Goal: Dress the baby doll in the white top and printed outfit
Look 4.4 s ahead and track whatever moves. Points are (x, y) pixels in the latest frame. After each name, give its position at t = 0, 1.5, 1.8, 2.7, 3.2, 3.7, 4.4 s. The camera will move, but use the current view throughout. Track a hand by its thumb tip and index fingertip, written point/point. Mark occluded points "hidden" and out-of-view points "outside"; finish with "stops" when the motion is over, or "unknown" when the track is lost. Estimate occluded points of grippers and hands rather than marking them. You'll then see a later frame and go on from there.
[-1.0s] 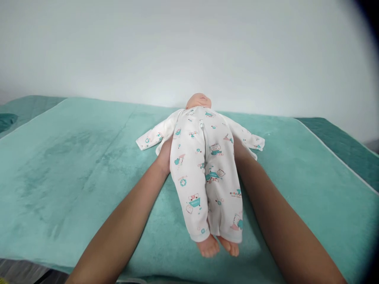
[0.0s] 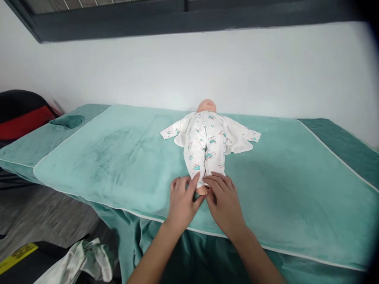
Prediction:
white printed baby pants: (205, 153) (205, 159) (205, 160) (205, 156) (204, 159) (203, 162) (201, 168)
left hand: (202, 193)/(199, 174) (182, 165)/(185, 159) (185, 150)/(189, 144) (196, 152)/(199, 146) (193, 148)/(192, 150) (190, 146)/(187, 152) (168, 142)/(169, 139)
right hand: (211, 189)/(203, 181) (228, 192)/(225, 192) (232, 197)/(230, 201) (218, 153)/(216, 152) (217, 157)/(214, 153) (220, 159)/(217, 158) (242, 145)/(247, 148)

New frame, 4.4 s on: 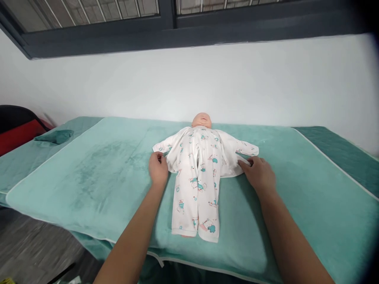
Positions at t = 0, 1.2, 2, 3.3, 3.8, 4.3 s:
left hand: (162, 158)/(163, 155) (171, 155)/(171, 154) (199, 164)/(207, 165) (201, 122)/(201, 124) (201, 122)/(201, 123) (201, 127)/(201, 124)
right hand: (241, 160)/(247, 163) (223, 172)/(222, 163) (213, 133)/(217, 139) (204, 120)/(203, 125) (202, 124)/(201, 127) (202, 130)/(201, 124)

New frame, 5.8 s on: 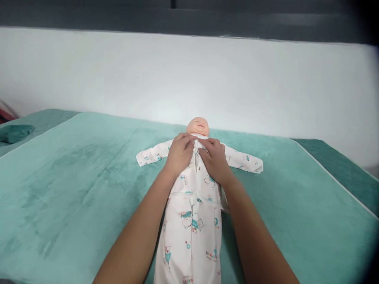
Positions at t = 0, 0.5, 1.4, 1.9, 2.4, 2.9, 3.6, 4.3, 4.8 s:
left hand: (192, 141)/(199, 140) (194, 144)/(194, 149) (196, 148)/(194, 153) (197, 146)/(195, 151) (198, 146)/(196, 154) (197, 148)/(197, 154) (200, 147)/(197, 156) (194, 153)/(193, 159) (196, 164)/(194, 166)
right hand: (201, 149)/(196, 140) (199, 148)/(204, 152) (204, 146)/(204, 150) (202, 149)/(200, 150) (202, 149)/(201, 149) (202, 149)/(200, 149) (196, 154)/(197, 151) (204, 150)/(205, 158) (198, 170)/(204, 177)

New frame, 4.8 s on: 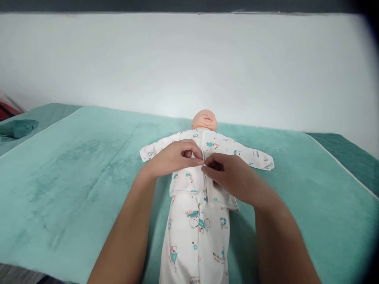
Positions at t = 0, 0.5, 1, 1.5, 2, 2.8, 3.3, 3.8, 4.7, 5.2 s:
left hand: (203, 161)/(200, 163) (203, 164)/(202, 164) (204, 163)/(201, 161) (204, 164)/(201, 161) (200, 166)/(197, 161) (199, 166)/(199, 164) (166, 151)/(165, 141) (142, 159)/(145, 150) (138, 175)/(143, 164) outside
right hand: (205, 167)/(212, 175) (206, 158)/(212, 168) (206, 156)/(207, 169) (202, 168)/(205, 167) (204, 169)/(205, 165) (203, 163)/(204, 164) (225, 147)/(223, 140) unknown

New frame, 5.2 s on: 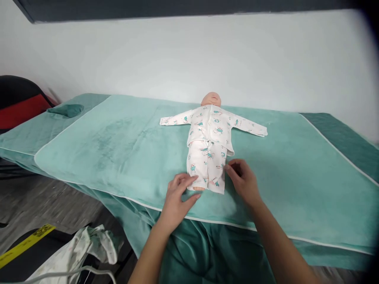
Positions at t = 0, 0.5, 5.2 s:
left hand: (196, 192)/(196, 177) (192, 186)/(197, 181) (196, 196)/(201, 187)
right hand: (225, 168)/(227, 166) (229, 192)/(227, 190) (257, 139)/(257, 126)

